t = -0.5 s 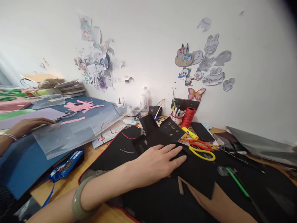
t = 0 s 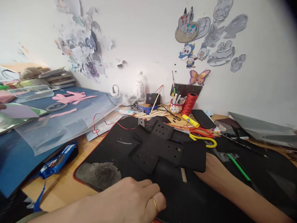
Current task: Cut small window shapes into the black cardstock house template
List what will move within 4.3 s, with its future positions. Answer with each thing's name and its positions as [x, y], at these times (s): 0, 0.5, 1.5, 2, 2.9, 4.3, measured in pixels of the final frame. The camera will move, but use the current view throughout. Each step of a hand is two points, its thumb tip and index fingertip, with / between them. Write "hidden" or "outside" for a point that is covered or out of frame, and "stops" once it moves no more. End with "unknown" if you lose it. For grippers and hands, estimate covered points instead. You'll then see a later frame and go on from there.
black cardstock house template: [160, 149] [164, 150] stops
beige pen-shaped craft knife: [183, 174] [229, 187] [206, 141] [192, 145] [189, 144] [196, 156]
left hand: [157, 201]/[153, 210] [166, 181]/[172, 173] [164, 177]/[165, 168] [162, 182]/[166, 176] [161, 182]/[166, 176] [161, 179]/[164, 175]
right hand: [195, 156]/[182, 158] [215, 172]/[215, 175] [186, 135]/[190, 143] [170, 143]/[177, 151] [175, 141]/[181, 148] [173, 154]/[180, 157]

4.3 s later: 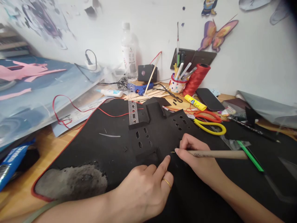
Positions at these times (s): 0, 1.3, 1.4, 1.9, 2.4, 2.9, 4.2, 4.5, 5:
black cardstock house template: [165, 139] [163, 141] [163, 141] [163, 142] [163, 142] [162, 143] [164, 145] [161, 150] [156, 146]
beige pen-shaped craft knife: [211, 154] [208, 153] [209, 154] [210, 154] [211, 154] [212, 153] [274, 141] [215, 147] [204, 147]
left hand: [161, 183]/[165, 175] [164, 183]/[165, 177] [164, 182]/[166, 176] [163, 183]/[166, 175] [164, 183]/[166, 175] [163, 182]/[166, 175] [171, 175]/[174, 164] [179, 182]/[178, 172] [167, 177]/[168, 168]
right hand: [176, 148]/[186, 153] [177, 147]/[186, 152] [177, 148]/[186, 152] [179, 150]/[187, 154] [180, 151]/[188, 155] [180, 152]/[190, 155] [207, 132]/[223, 143] [180, 147]/[188, 149] [176, 143]/[185, 149]

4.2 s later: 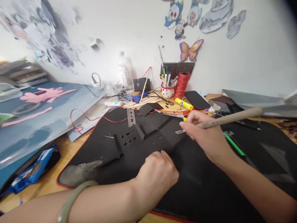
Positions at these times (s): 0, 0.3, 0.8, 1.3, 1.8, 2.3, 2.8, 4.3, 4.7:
black cardstock house template: [155, 139] [153, 143] [150, 141] [148, 142] [149, 142] [149, 142] [153, 142] [155, 158] [157, 154]
beige pen-shaped craft knife: [220, 121] [189, 134] [186, 137] [180, 133] [182, 134] [183, 133] [182, 135] [183, 138] [188, 136]
left hand: [162, 162]/[165, 154] [167, 166]/[168, 160] [159, 164]/[161, 158] [158, 166]/[161, 157] [158, 164]/[162, 156] [158, 166]/[161, 157] [154, 153]/[159, 152] [155, 147]/[158, 149] [157, 139]/[163, 131]
right hand: [181, 123]/[192, 129] [165, 138]/[171, 138] [165, 138]/[173, 141] [164, 138]/[169, 139] [166, 138]/[171, 138] [166, 139]/[172, 139] [167, 140]/[172, 139] [165, 142]/[170, 143] [169, 139]/[174, 140]

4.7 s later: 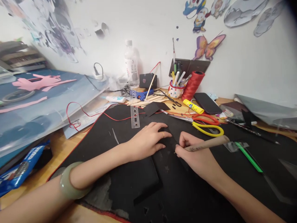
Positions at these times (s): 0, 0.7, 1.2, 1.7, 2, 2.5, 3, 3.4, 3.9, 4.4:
beige pen-shaped craft knife: [203, 146] [202, 144] [197, 146] [194, 142] [197, 145] [198, 145] [200, 146] [200, 145] [201, 145] [196, 145]
left hand: [164, 144]/[171, 136] [154, 133]/[159, 132] [162, 148]/[165, 149] [162, 149]/[165, 151] stops
right hand: [178, 146]/[185, 149] [173, 144]/[181, 147] [172, 145]/[180, 149] [171, 145]/[179, 147] [173, 145]/[180, 148] [174, 146]/[182, 148] [175, 147]/[183, 149] [176, 148]/[184, 150] stops

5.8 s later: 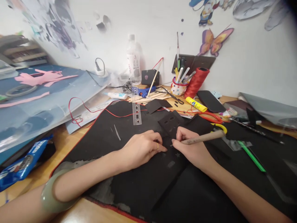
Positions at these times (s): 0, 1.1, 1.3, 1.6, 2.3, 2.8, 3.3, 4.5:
black cardstock house template: [167, 155] [166, 154] [166, 154] [166, 154] [170, 156] [171, 155] [179, 154] [172, 157]
beige pen-shaped craft knife: [198, 139] [203, 141] [203, 141] [202, 141] [207, 134] [206, 135] [215, 137] [212, 135]
left hand: [160, 149]/[167, 152] [163, 151]/[163, 151] [163, 151]/[163, 150] [159, 152]/[165, 152] [165, 144]/[164, 144] [170, 155]/[164, 130] [178, 158]/[178, 148] [172, 151]/[170, 147]
right hand: [173, 141]/[182, 143] [177, 143]/[184, 144] [177, 143]/[184, 144] [177, 143]/[185, 144] [179, 136]/[189, 140] [179, 136]/[188, 140] [187, 131]/[193, 141] [191, 125]/[185, 137]

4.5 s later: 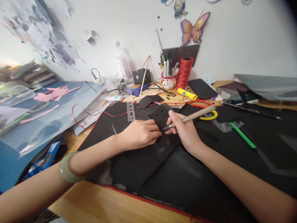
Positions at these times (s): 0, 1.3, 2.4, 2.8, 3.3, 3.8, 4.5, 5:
black cardstock house template: [159, 142] [161, 138] [160, 72] [163, 71] [175, 83] [175, 89] [175, 86] [176, 85]
beige pen-shaped craft knife: [190, 118] [223, 105] [254, 93] [229, 96] [216, 106] [221, 106] [224, 107] [222, 112]
left hand: [159, 137]/[160, 136] [130, 113]/[135, 110] [144, 86]/[144, 85] [151, 92]/[151, 79] [162, 102]/[163, 91] [163, 105]/[164, 98] [162, 104]/[164, 96] [161, 102]/[163, 97]
right hand: [170, 112]/[169, 124] [194, 96]/[194, 104] [231, 74]/[220, 80] [205, 85]/[201, 84] [190, 99]/[185, 94] [190, 101]/[184, 94] [190, 104]/[184, 100] [188, 107]/[184, 101]

